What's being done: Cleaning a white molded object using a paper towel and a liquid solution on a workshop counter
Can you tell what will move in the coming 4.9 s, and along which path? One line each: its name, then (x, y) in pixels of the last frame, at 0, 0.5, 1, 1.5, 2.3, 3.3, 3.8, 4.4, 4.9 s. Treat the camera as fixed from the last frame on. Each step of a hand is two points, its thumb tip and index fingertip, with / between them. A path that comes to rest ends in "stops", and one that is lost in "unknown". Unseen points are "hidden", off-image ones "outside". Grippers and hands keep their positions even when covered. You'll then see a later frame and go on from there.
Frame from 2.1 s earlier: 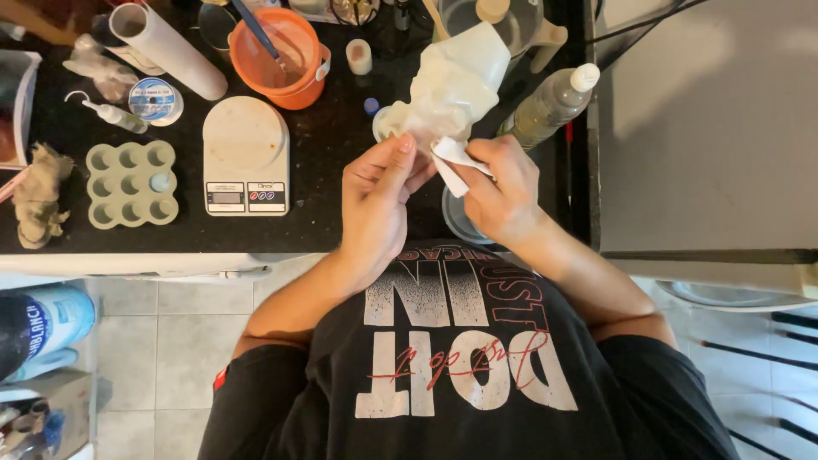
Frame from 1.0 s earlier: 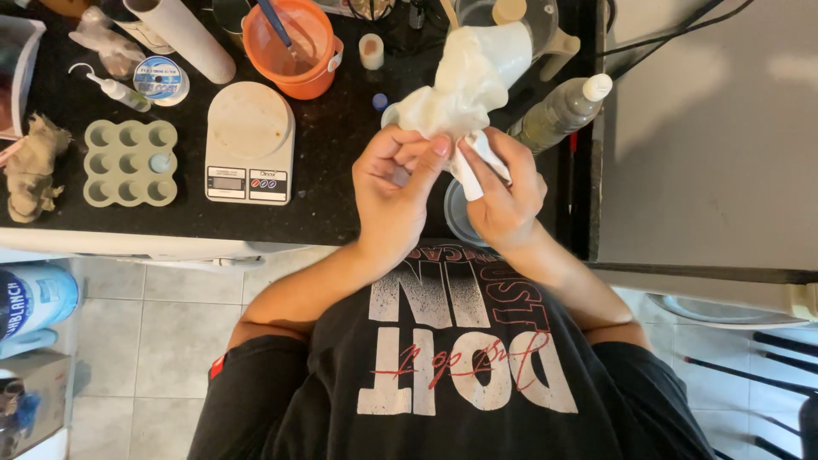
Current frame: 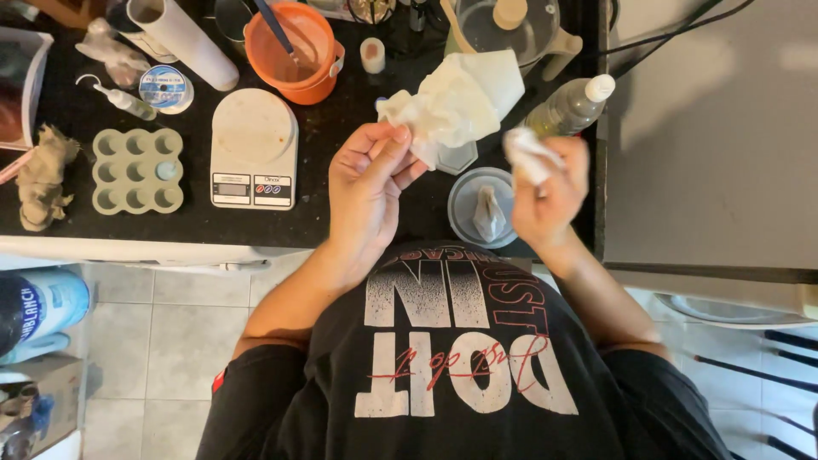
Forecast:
white silicone mold: (455, 102) (454, 102) (445, 110) (459, 106) (434, 71) (458, 96) (453, 107) (446, 100) (452, 109)
white paper towel: (530, 155) (538, 72) (502, 56) (535, 61) (426, 123) (436, 152) (461, 172) (458, 174) (468, 152)
left hand: (402, 132)/(401, 132) (417, 157)/(405, 112) (401, 135)/(390, 133) (413, 142)/(410, 112) (400, 110)/(420, 112) (384, 151)/(429, 139) (389, 173)/(437, 147) (442, 214)/(446, 141) (466, 237)/(467, 163)
right hand: (528, 162)/(520, 154) (501, 93)/(519, 46) (491, 69)/(483, 61) (491, 98)/(505, 70) (432, 127)/(423, 116) (441, 167)/(437, 162) (470, 183)/(461, 175) (449, 179)/(444, 187) (482, 163)/(462, 150)

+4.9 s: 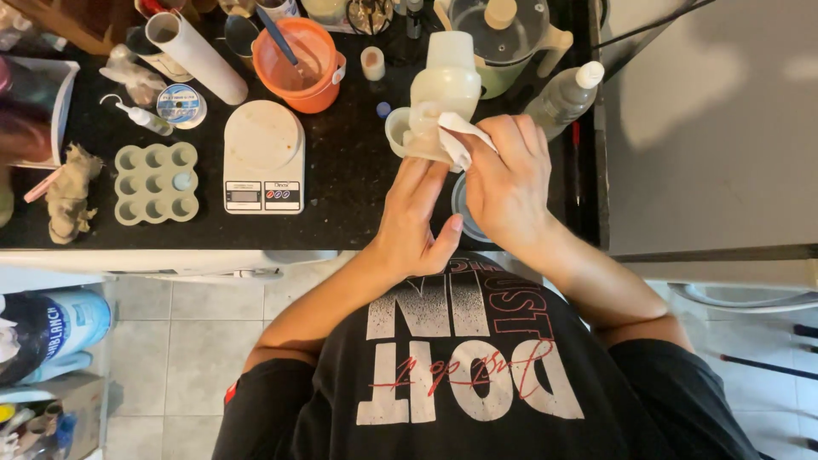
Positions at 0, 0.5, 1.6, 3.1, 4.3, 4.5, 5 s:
white silicone mold: (442, 97) (447, 108) (446, 136) (445, 175) (433, 181) (436, 185) (449, 170)
white paper towel: (460, 137) (486, 140) (503, 88) (478, 188) (441, 178) (454, 178) (496, 180)
left hand: (462, 218)/(459, 148) (458, 223)/(453, 164) (427, 178)/(425, 145) (419, 146)/(407, 183) (425, 133)/(422, 169) stops
right hand: (473, 146)/(454, 136) (497, 144)/(479, 139) (500, 92)/(480, 80) (486, 182)/(483, 189) (437, 181)/(453, 180) (460, 186)/(455, 183) (502, 181)/(486, 181)

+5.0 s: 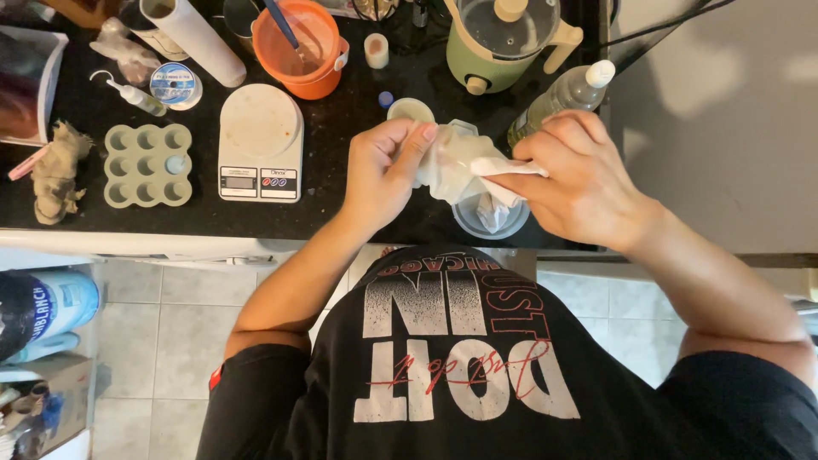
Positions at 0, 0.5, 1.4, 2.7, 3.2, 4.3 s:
white silicone mold: (455, 162) (453, 164) (426, 144) (421, 134) (443, 135) (425, 129)
white paper towel: (504, 174) (516, 158) (567, 156) (508, 149) (514, 96) (470, 144)
left hand: (430, 124)/(428, 162) (428, 136)/(422, 173) (370, 113)/(377, 141) (370, 139)/(389, 129) (400, 150)/(410, 144) (424, 135)/(400, 139)
right hand: (510, 175)/(494, 174) (526, 165)/(501, 159) (609, 154)/(558, 143) (511, 157)/(499, 148) (485, 129)/(492, 87) (457, 143)/(450, 148)

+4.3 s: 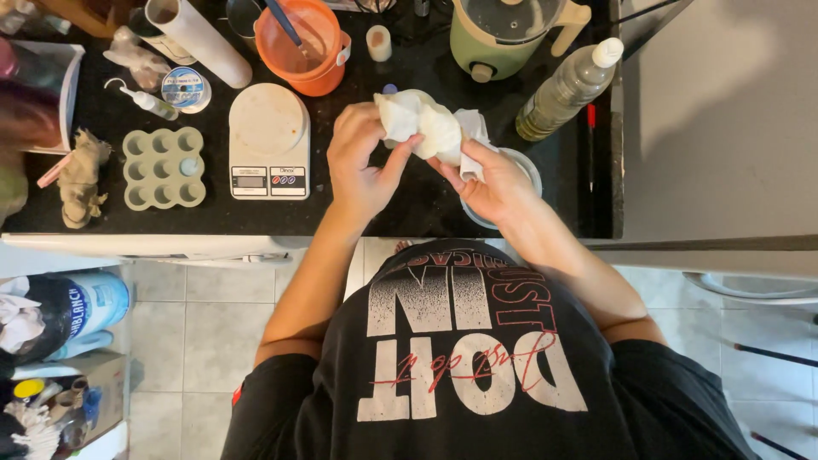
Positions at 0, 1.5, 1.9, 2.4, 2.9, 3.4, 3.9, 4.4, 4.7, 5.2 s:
white silicone mold: (424, 125) (444, 115) (436, 108) (432, 99) (436, 95) (432, 102) (433, 103) (437, 114) (435, 114) (435, 130)
white paper towel: (473, 138) (435, 159) (506, 121) (504, 129) (448, 161) (456, 139) (470, 151) (481, 125) (488, 138) (485, 142)
left hand: (421, 131)/(398, 136) (402, 139)/(426, 141) (429, 138)/(425, 138) (417, 143)/(412, 127) (426, 121)/(422, 134) (422, 129)/(421, 134) (420, 127)/(418, 134) (439, 150)/(434, 154) (426, 149)/(427, 152) (426, 151)/(421, 156)
right hand: (459, 137)/(452, 142) (445, 160)/(430, 166) (496, 133)/(490, 116) (499, 144)/(486, 115) (458, 150)/(437, 155) (472, 139)/(445, 125) (484, 157)/(470, 153) (454, 130)/(471, 120) (469, 123)/(484, 138) (486, 151)/(480, 155)

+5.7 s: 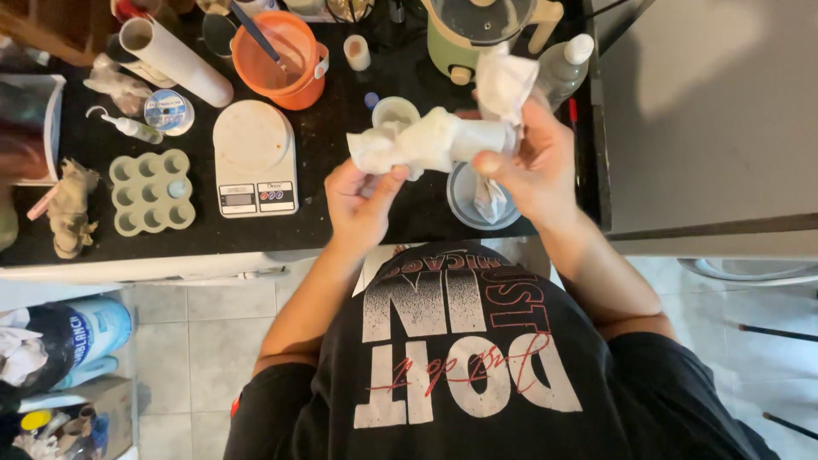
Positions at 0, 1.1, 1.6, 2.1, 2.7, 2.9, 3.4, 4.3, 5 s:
white silicone mold: (428, 142) (417, 181) (385, 138) (397, 141) (381, 148) (369, 147) (399, 165) (405, 165) (412, 155)
white paper towel: (505, 84) (425, 164) (504, 172) (496, 187) stops
plastic bottle of yellow liquid: (560, 72) (560, 72) (560, 72) (560, 72) (572, 60) (543, 71) (541, 80) (505, 78) (548, 77)
left hand: (404, 170)/(397, 168) (391, 150)/(402, 192) (341, 139)/(363, 159) (375, 157)/(374, 146) (384, 178)/(370, 202) (373, 179)/(366, 171) (391, 196)/(380, 163) (394, 189)/(388, 157) (400, 181)/(390, 160)
right hand: (476, 152)/(490, 95) (426, 174)/(442, 173) (499, 172)/(506, 166) (531, 131)/(578, 104) (528, 74)/outside (503, 71)/(512, 4) (509, 75)/(489, 22) (460, 74)/(457, 20) (525, 85)/(551, 57)

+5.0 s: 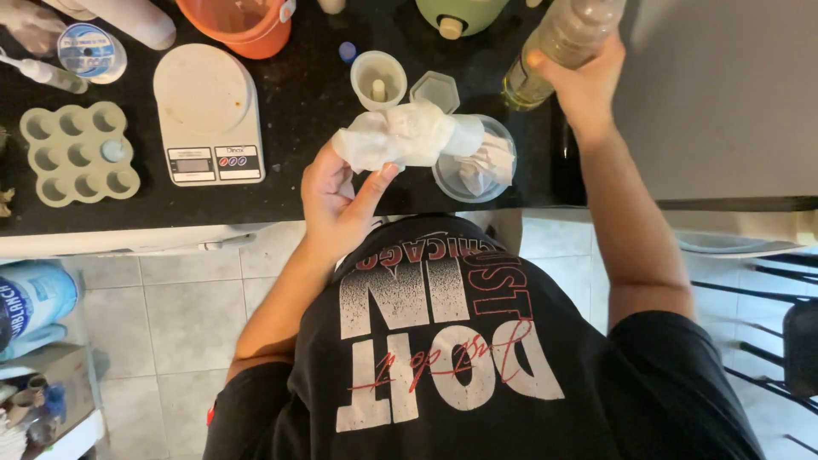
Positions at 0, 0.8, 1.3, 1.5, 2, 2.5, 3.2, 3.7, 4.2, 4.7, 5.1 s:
white silicone mold: (406, 137) (423, 142) (411, 149) (408, 152) (403, 162) (413, 177) (411, 175) (422, 170) (413, 163) (409, 152) (410, 143)
white paper towel: (492, 158) (515, 136) (543, 160) (542, 170) (478, 171) (498, 167) (475, 185) (483, 172) (475, 163) (455, 186) (448, 189)
left hand: (391, 167)/(380, 142) (402, 166)/(390, 147) (398, 173)/(383, 153) (393, 178)/(380, 162) (395, 186)/(386, 176) (412, 214)/(408, 211) (404, 220)/(407, 214) (416, 213)/(421, 205) (416, 202)/(408, 196) (402, 188)/(390, 181) (396, 179)/(383, 175)
right hand: (530, 51)/(561, 18) (518, 123)/(524, 117) (555, 156)/(523, 131) (545, 176)/(552, 148) (476, 163)/(483, 147) (496, 186)/(498, 175) (501, 180)/(455, 180) (481, 189)/(452, 164) (475, 174)/(458, 157) (470, 202)/(440, 186) (466, 195)/(436, 181)

